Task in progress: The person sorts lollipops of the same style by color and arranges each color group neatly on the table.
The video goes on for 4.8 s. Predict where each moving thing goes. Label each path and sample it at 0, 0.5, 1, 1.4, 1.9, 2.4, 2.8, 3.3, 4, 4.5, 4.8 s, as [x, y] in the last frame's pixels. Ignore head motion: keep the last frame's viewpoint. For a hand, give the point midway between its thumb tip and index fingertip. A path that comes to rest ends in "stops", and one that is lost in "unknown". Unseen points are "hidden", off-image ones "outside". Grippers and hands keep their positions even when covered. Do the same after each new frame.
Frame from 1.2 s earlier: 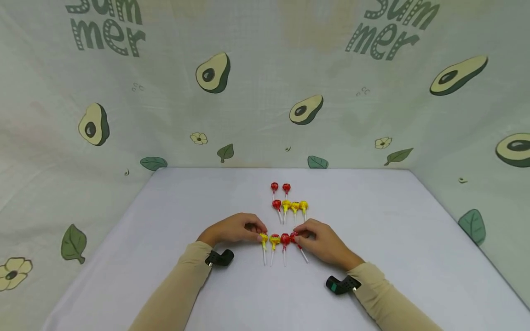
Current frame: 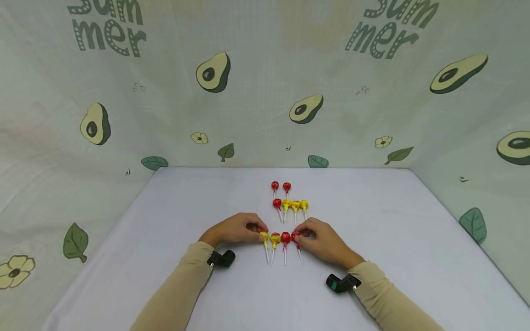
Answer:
red lollipop: [296, 236] [296, 236] [296, 235] [296, 235] [297, 234] [299, 229] [301, 216] [301, 195] [296, 185] stops
right hand: [297, 238] [298, 239] [298, 238] [298, 238] [299, 236] [300, 231] [302, 216] [304, 195] [299, 183] stops

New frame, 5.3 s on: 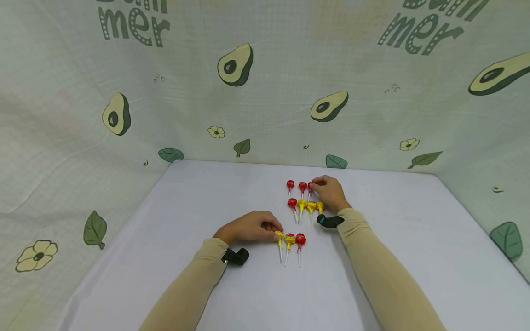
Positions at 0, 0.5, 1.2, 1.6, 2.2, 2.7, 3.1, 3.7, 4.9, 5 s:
left hand: [282, 238] [282, 238] [282, 238] [282, 238] [283, 234] [286, 213] [292, 205] [296, 202] [296, 207] [296, 207]
right hand: [314, 185] [316, 185] [323, 187] [320, 196] [313, 222] [303, 234] stops

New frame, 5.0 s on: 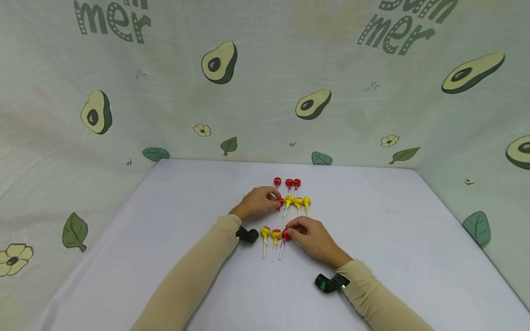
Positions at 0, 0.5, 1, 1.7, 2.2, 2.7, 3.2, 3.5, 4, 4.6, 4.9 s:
red lollipop: [280, 201] [278, 203] [270, 195] [268, 182] stops
left hand: [282, 204] [280, 204] [272, 196] [268, 183] [270, 178] [271, 178] [269, 179] [267, 178] [259, 191] [265, 213] [269, 224]

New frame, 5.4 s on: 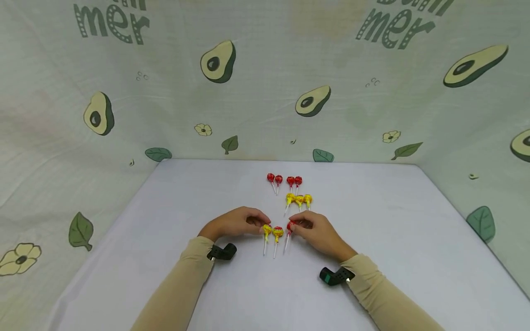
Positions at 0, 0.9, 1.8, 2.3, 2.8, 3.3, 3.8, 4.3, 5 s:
red lollipop: [291, 226] [297, 213] [302, 203] [307, 192] [309, 180] [310, 180] [308, 178] [306, 180] [304, 182]
right hand: [292, 227] [299, 213] [303, 202] [309, 189] [312, 177] [313, 175] [312, 174] [309, 177] [308, 179]

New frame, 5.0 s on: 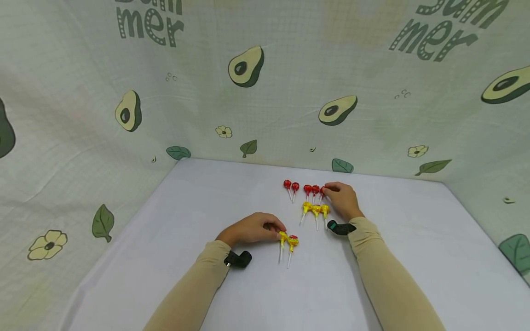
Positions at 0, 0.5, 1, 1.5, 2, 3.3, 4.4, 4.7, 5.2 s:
yellow lollipop: [283, 235] [282, 235] [282, 236] [282, 236] [281, 235] [280, 227] [280, 214] [281, 210] [288, 204]
left hand: [284, 238] [284, 238] [284, 238] [284, 239] [284, 238] [282, 229] [281, 215] [282, 211] [290, 205]
right hand: [327, 188] [329, 188] [339, 188] [343, 195] [336, 205] [297, 242] stops

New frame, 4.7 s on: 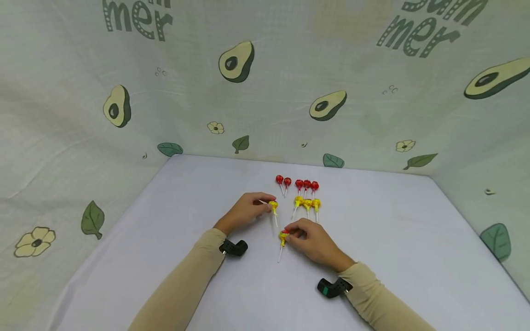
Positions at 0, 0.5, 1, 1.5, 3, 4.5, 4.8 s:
yellow lollipop: [273, 205] [279, 199] [285, 198] [289, 198] stops
left hand: [274, 205] [282, 200] [288, 198] [292, 198] [293, 197] [271, 212] [265, 213]

